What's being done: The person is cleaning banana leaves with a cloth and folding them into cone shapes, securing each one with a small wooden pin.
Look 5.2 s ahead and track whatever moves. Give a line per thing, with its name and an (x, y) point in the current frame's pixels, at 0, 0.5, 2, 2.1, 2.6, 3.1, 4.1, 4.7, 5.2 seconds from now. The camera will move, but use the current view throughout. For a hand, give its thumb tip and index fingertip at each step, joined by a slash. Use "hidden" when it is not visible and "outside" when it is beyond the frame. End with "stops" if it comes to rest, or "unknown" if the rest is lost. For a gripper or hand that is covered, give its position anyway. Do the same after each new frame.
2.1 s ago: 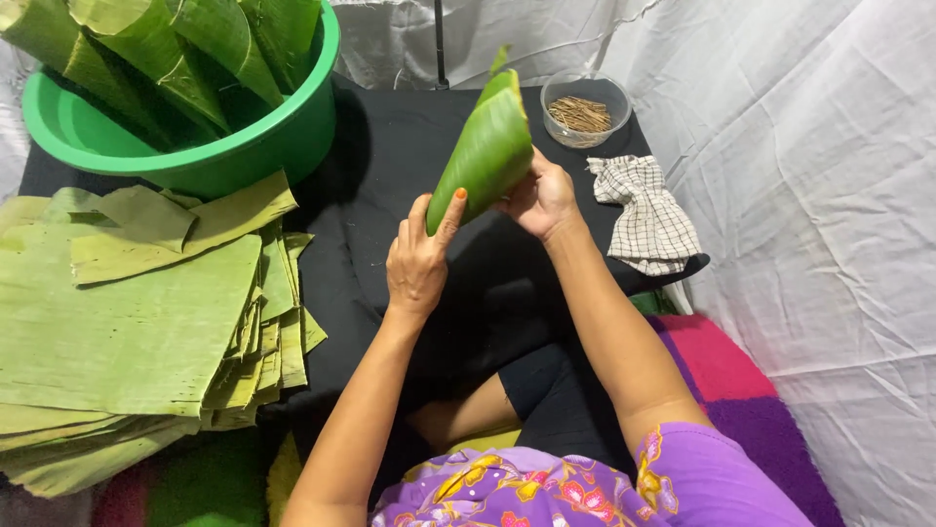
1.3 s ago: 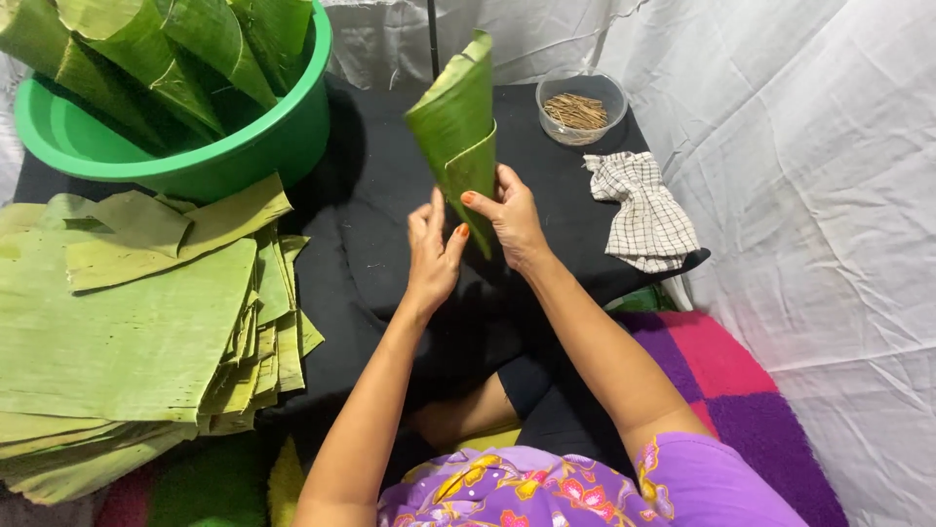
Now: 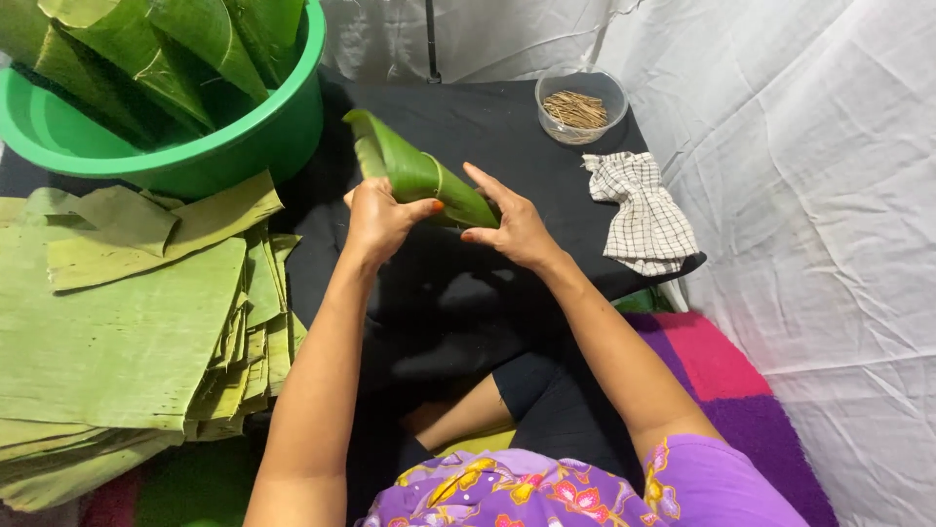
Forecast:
banana leaf cone: (412, 174) (437, 161) (505, 102) (504, 101) (503, 104) (496, 94) (514, 87) (511, 99) (511, 96)
left hand: (441, 209)/(427, 194) (466, 178)/(433, 142) (500, 136)/(476, 115) (498, 136)/(474, 114) (498, 138)/(472, 116) (490, 130)/(462, 109) (499, 137)/(483, 107) (484, 137)/(482, 120) (491, 138)/(486, 118)
right hand: (458, 242)/(464, 167) (481, 211)/(485, 164) (573, 126)/(570, 121) (569, 130)/(567, 126) (567, 132)/(572, 132) (519, 144)/(516, 134) (509, 144)/(510, 141) stops

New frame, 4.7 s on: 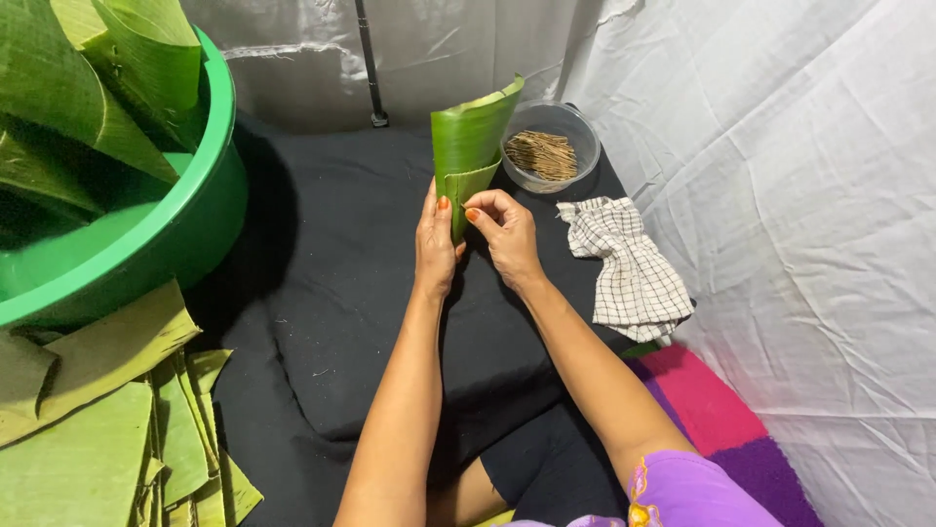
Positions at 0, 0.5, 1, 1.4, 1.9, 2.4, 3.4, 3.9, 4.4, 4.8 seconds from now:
banana leaf cone: (468, 154) (468, 152) (464, 150) (459, 147) (475, 157) (477, 154) (511, 170) (534, 238) (501, 262) (461, 290)
left hand: (440, 199)/(437, 176) (448, 201)/(441, 174) (442, 198)/(430, 164) (441, 203)/(425, 167) (446, 201)/(448, 175) (452, 204)/(450, 178) (473, 212)/(470, 180) (462, 297)/(460, 257) (415, 302)/(406, 274) (384, 289)/(386, 282)
right hand: (465, 212)/(466, 206) (462, 207)/(464, 203) (464, 214)/(467, 211) (459, 211)/(460, 206) (468, 212)/(469, 209) (464, 202)/(464, 200) (580, 148)/(533, 142) (601, 210)/(564, 203) (546, 251)/(553, 228) (507, 250)/(508, 212)

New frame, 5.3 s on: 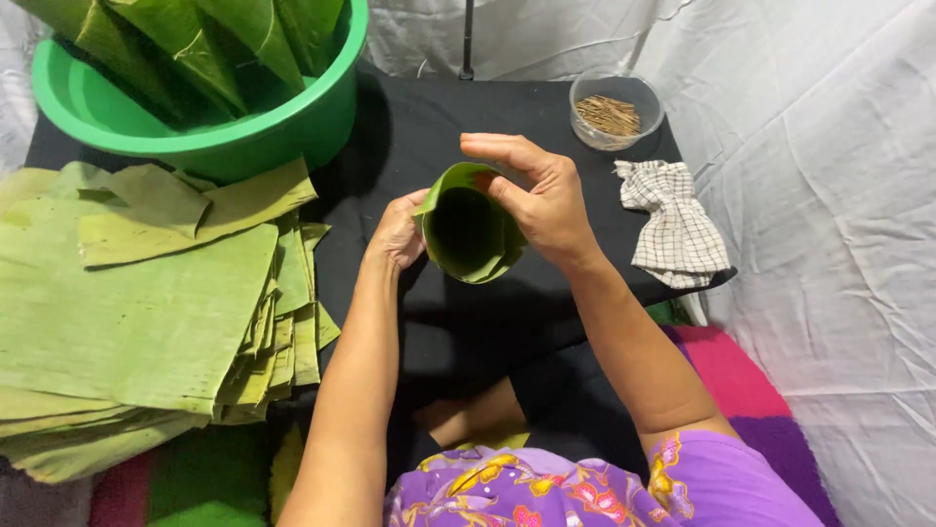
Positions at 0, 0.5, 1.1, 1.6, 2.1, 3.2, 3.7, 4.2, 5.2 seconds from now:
banana leaf cone: (471, 222) (467, 231) (493, 255) (494, 193) (512, 199) (499, 132) (391, 6) outside outside
left hand: (437, 199)/(444, 191) (415, 191)/(415, 163) (429, 191)/(434, 176) (396, 180)/(378, 157) (406, 181)/(401, 164) (397, 174)/(397, 155) (261, 83)/(266, 66) (248, 39)/(260, 36) (277, 10)/(267, 22)
right hand: (472, 182)/(465, 147) (488, 228)/(510, 168) (516, 208)/(484, 189) (605, 220)/(579, 210) (582, 178)/(588, 148) (551, 150)/(556, 124) (469, 14)/outside outside outside

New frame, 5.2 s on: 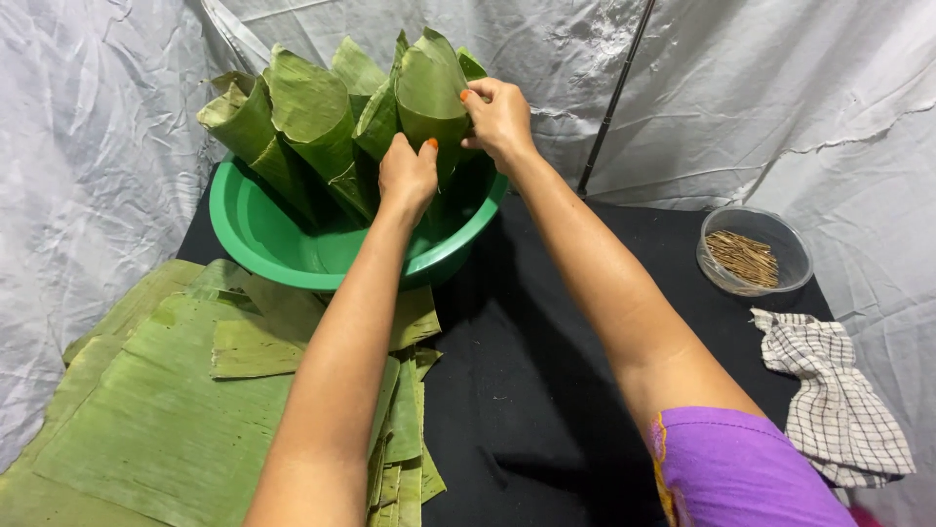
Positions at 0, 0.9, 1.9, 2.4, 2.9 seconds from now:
banana leaf cone: (433, 114) (423, 126) (413, 118) (406, 123) (413, 113)
left hand: (430, 145)/(416, 152) (259, 194)/(222, 169) (261, 254)/(226, 248) (303, 276)/(251, 279) (349, 347)/(338, 316)
right hand: (464, 96)/(456, 94) (495, 157)/(501, 153) (495, 139)/(497, 137) (489, 165)/(491, 158) (508, 236)/(497, 227)

